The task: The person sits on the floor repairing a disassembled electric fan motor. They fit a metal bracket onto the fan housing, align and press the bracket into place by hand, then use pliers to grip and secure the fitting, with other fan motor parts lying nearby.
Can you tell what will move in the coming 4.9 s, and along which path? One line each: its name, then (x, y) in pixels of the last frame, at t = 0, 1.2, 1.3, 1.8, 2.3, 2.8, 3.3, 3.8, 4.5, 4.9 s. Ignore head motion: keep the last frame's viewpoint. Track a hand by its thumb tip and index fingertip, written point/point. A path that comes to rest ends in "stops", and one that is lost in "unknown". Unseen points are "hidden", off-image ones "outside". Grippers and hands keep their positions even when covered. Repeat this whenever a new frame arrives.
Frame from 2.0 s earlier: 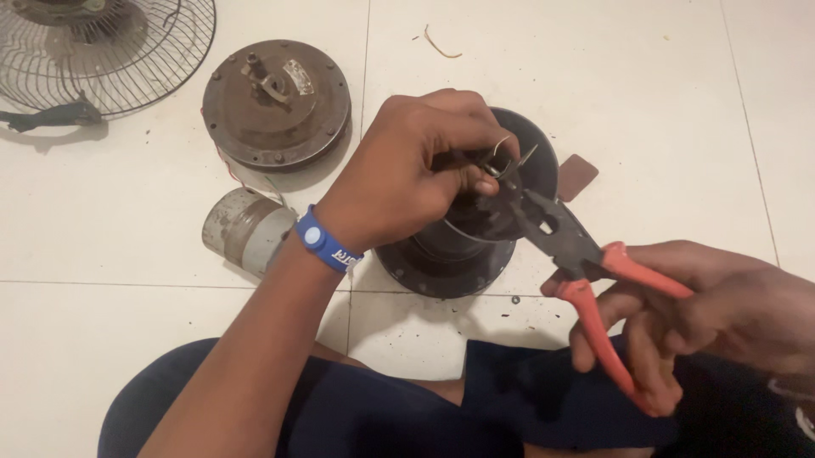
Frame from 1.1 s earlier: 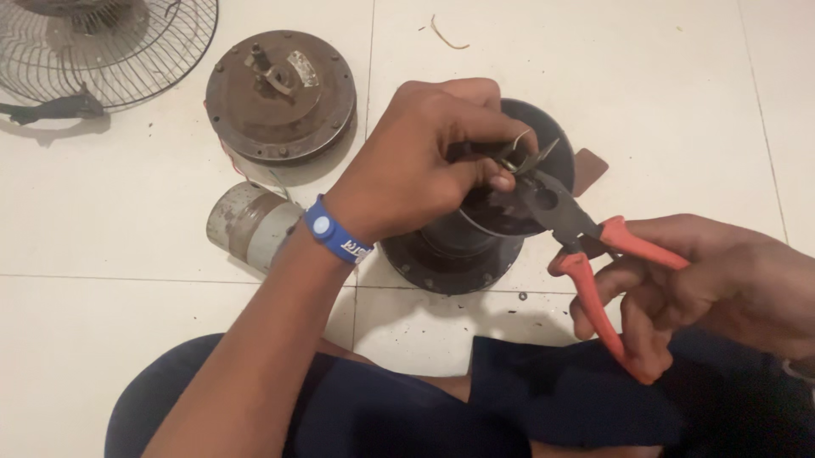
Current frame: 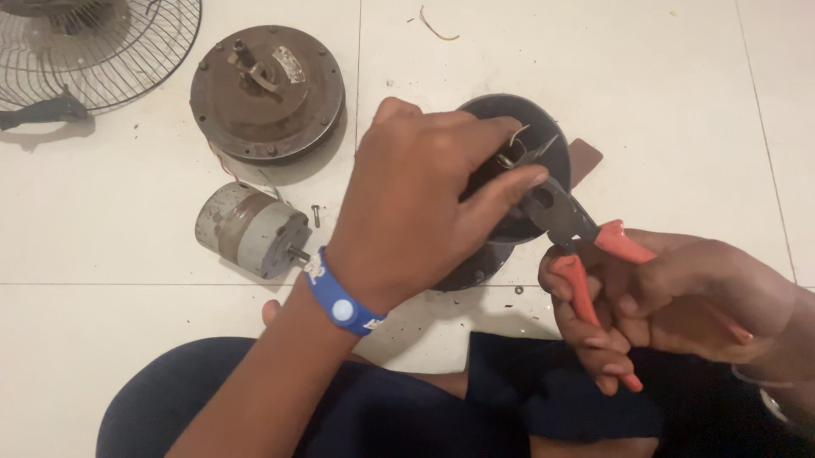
red-handled pliers: (585, 244) (597, 224) (596, 225) (587, 240) (579, 255) (602, 255) (602, 235) (608, 223) (599, 227) (598, 233)
left hand: (538, 178)/(515, 145) (537, 147)/(503, 158) (536, 149)/(500, 161) (537, 158)/(517, 146) (535, 161)/(518, 134) (542, 153)/(521, 120) (547, 147)/(518, 123) (543, 143)/(514, 128) (535, 153)/(524, 124) (530, 171)/(532, 147)
right hand: (642, 305)/(566, 300) (609, 254)/(636, 226) (616, 272)/(630, 246) (653, 300)/(583, 302) (644, 299)/(520, 290) (673, 334)/(571, 279) (638, 291)/(577, 258) (629, 272)/(613, 266) (622, 273)/(575, 260) (630, 276)/(591, 270)

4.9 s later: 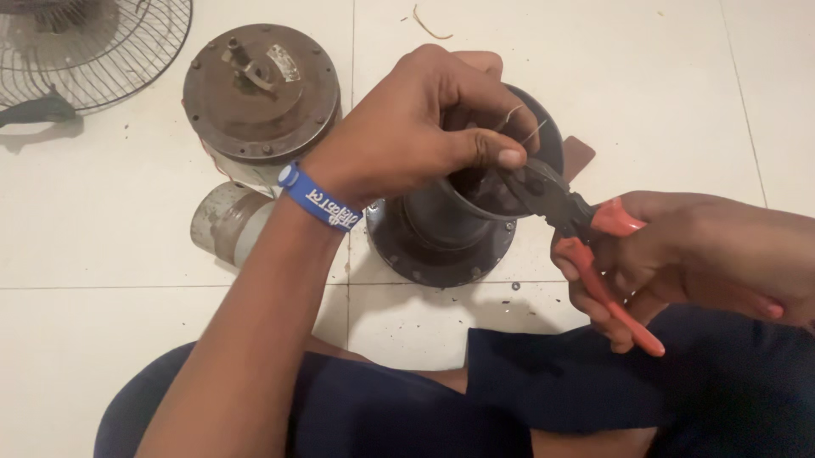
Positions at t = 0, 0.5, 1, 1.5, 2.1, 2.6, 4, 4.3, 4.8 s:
left hand: (522, 169)/(524, 146) (511, 168)/(517, 140) (510, 171)/(519, 144) (508, 159)/(519, 140) (503, 127)/(511, 100) (543, 170)/(501, 134) (537, 141)/(506, 149) (533, 142)/(504, 152) (539, 148)/(504, 159)
right hand: (622, 272)/(583, 266) (608, 264)/(584, 256) (608, 271)/(587, 270) (607, 278)/(572, 274) (604, 278)/(590, 276) (598, 290)/(583, 280) (611, 293)/(546, 295) (605, 286)/(553, 296) (602, 285)/(547, 296)

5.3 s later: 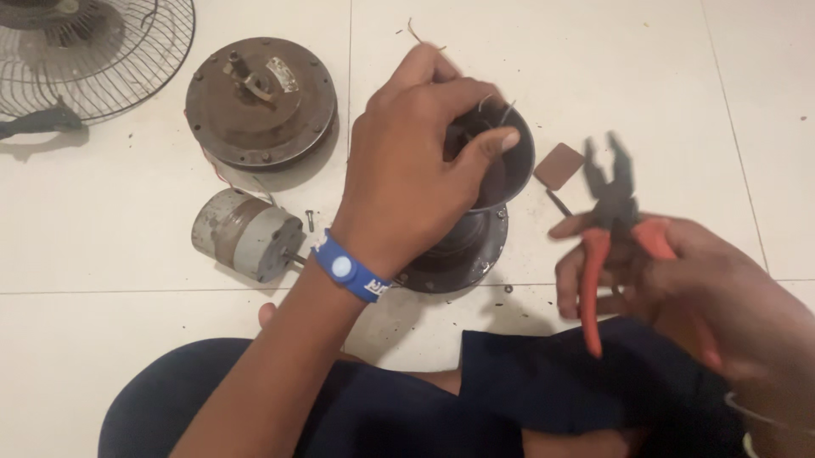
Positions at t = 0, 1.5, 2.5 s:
red-handled pliers: (619, 229) (525, 215) (532, 217)
left hand: (514, 136)/(496, 104) (506, 161)/(497, 127) (493, 108)/(478, 78)
right hand: (625, 291)/(562, 238) (512, 234)/(533, 212) (509, 282)/(509, 285)

